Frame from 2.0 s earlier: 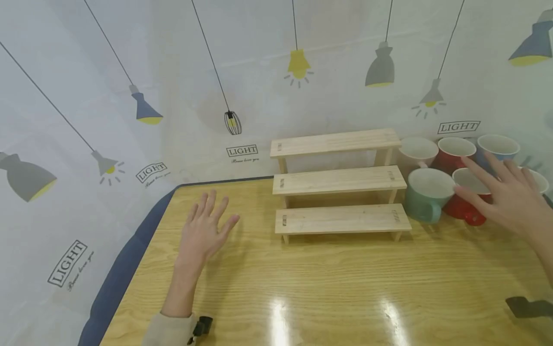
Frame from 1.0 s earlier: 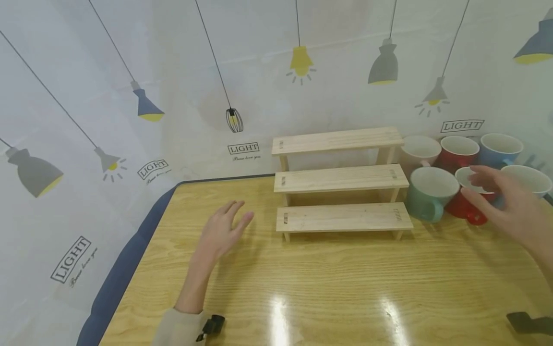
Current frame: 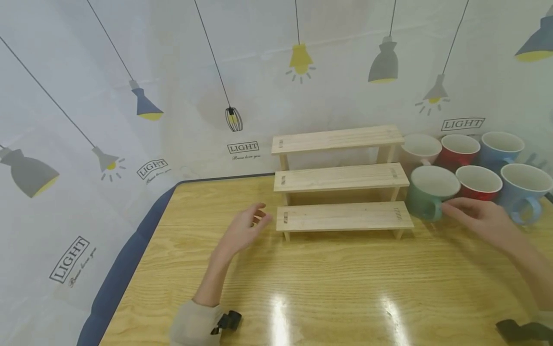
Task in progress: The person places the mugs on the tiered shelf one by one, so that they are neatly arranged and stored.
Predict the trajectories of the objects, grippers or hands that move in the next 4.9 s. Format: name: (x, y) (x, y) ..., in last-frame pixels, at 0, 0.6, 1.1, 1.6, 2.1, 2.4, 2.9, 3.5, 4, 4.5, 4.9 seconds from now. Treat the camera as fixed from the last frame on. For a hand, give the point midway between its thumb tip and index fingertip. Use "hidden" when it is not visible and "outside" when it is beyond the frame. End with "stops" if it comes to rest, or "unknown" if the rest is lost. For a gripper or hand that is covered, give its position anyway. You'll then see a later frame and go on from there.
green mug: (432, 192) (432, 192) (432, 192) (432, 192) (434, 193) (436, 194) (444, 191) (449, 167) (420, 147) (381, 130) (343, 124)
left hand: (270, 208) (280, 209) (283, 209) stops
right hand: (434, 206) (422, 211) (421, 211) (425, 211) (432, 211) (437, 207) (461, 199) (480, 172) (450, 146) (411, 126) (374, 119)

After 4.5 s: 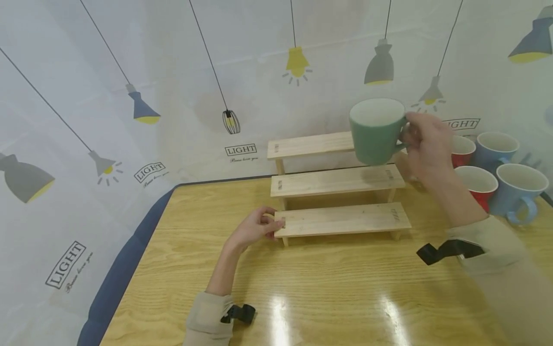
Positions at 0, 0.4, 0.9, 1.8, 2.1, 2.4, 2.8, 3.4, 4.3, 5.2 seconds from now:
green mug: (377, 132) (340, 126) (307, 123) (287, 123) stops
right hand: (407, 127) (370, 120) (333, 117) (312, 115) (311, 117) (311, 112) (326, 109) (363, 105) (418, 128) (422, 158)

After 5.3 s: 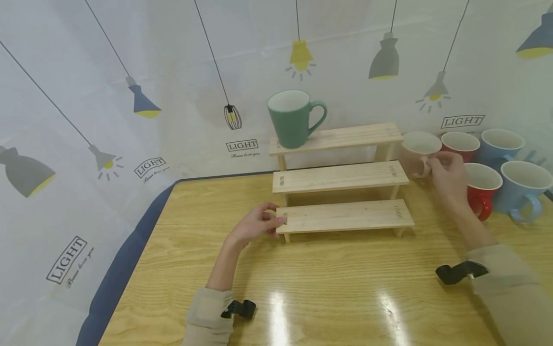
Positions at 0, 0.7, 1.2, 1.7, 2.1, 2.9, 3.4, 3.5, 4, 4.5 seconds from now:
pale pink mug: (418, 154) (418, 153) (418, 154) (419, 155) (421, 154) (439, 121) (433, 104) (432, 100) (393, 103) (372, 109)
right hand: (425, 156) (415, 164) (416, 164) (426, 163) (431, 159) (460, 133) unknown

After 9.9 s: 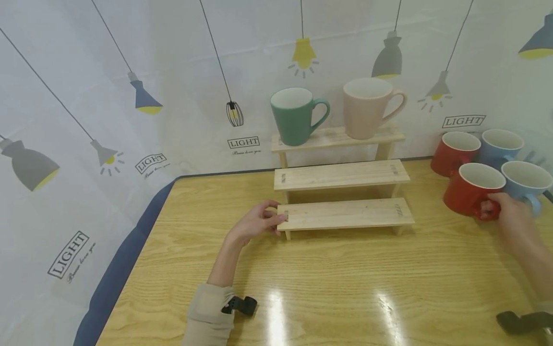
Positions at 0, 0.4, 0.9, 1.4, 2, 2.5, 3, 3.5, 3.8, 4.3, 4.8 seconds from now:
red mug: (474, 189) (478, 192) hidden hidden (432, 155) (378, 156) (333, 160) (309, 159) (302, 160) stops
right hand: (475, 197) (494, 196) unknown

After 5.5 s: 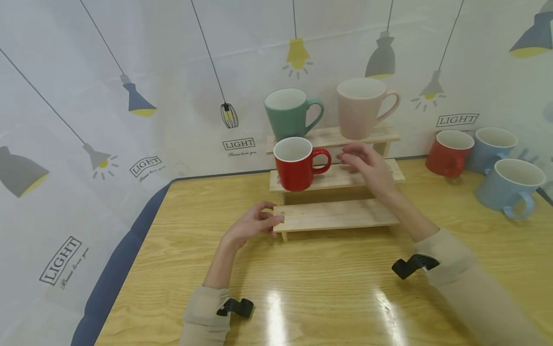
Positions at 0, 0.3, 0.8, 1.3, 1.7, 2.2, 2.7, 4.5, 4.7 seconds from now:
red mug: (449, 154) (449, 154) (449, 154) (449, 154) (449, 154) (449, 154) (446, 152) (434, 156) (435, 153)
right hand: (341, 152) (357, 156) (393, 155) (438, 151) (453, 153) (456, 157) (444, 162) (454, 164) (454, 161)

